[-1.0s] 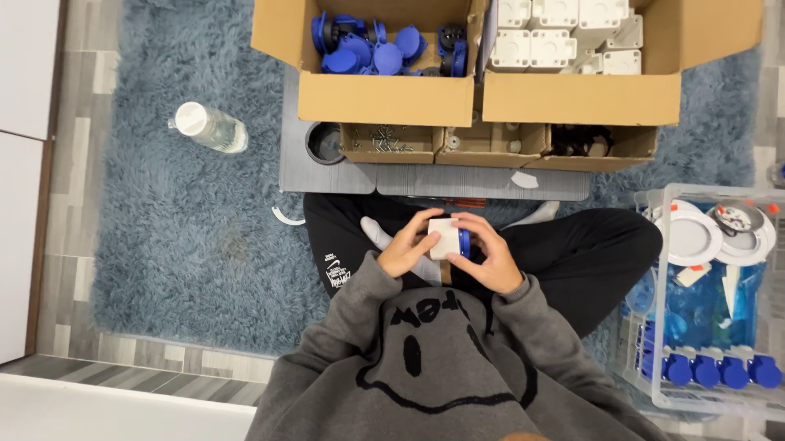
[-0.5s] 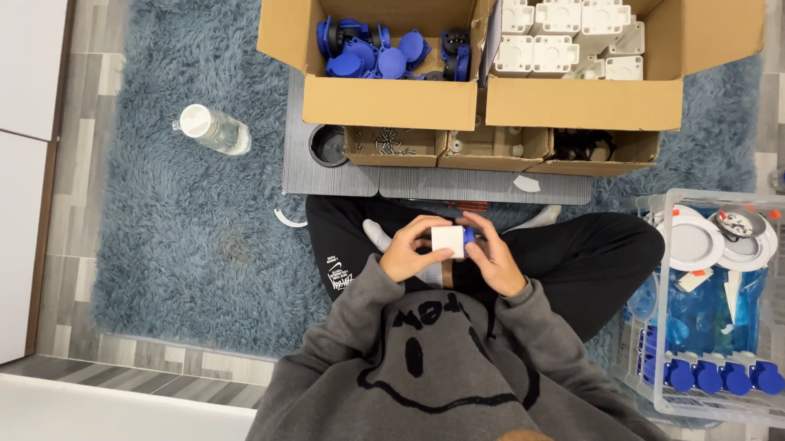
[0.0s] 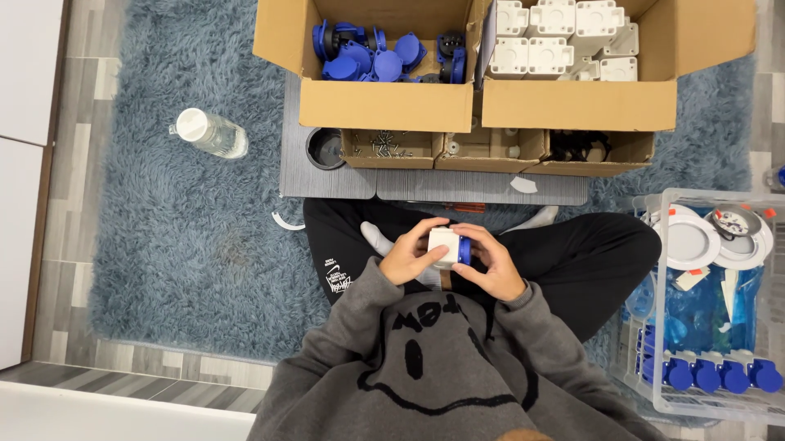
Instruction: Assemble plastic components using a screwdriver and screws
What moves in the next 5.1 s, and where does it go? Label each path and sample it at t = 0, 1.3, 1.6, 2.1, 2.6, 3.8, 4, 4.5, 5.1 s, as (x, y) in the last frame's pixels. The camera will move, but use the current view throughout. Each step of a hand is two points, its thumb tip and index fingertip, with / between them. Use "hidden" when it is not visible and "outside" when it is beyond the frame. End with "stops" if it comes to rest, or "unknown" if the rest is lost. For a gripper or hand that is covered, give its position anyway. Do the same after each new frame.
left hand: (447, 247)/(448, 219) (450, 264)/(449, 226) (452, 266)/(449, 220) (452, 263)/(450, 226) (446, 251)/(452, 225) (448, 255)/(449, 227) (453, 271)/(454, 232) (448, 254)/(448, 222) (456, 277)/(456, 230)
right hand: (452, 268)/(455, 231) (466, 257)/(468, 214) (463, 257)/(467, 221) (467, 253)/(464, 219) (462, 263)/(461, 231) (455, 270)/(460, 229) (470, 246)/(467, 215) (456, 265)/(460, 235) (469, 251)/(463, 229)

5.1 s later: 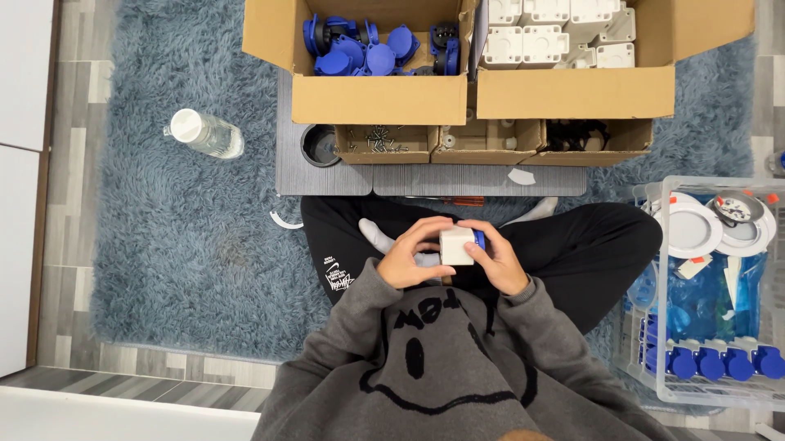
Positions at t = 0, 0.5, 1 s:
left hand: (454, 272)/(454, 224) (453, 265)/(451, 228) (442, 244)/(448, 219)
right hand: (467, 245)/(461, 223) (463, 247)/(461, 212) (452, 262)/(455, 229)

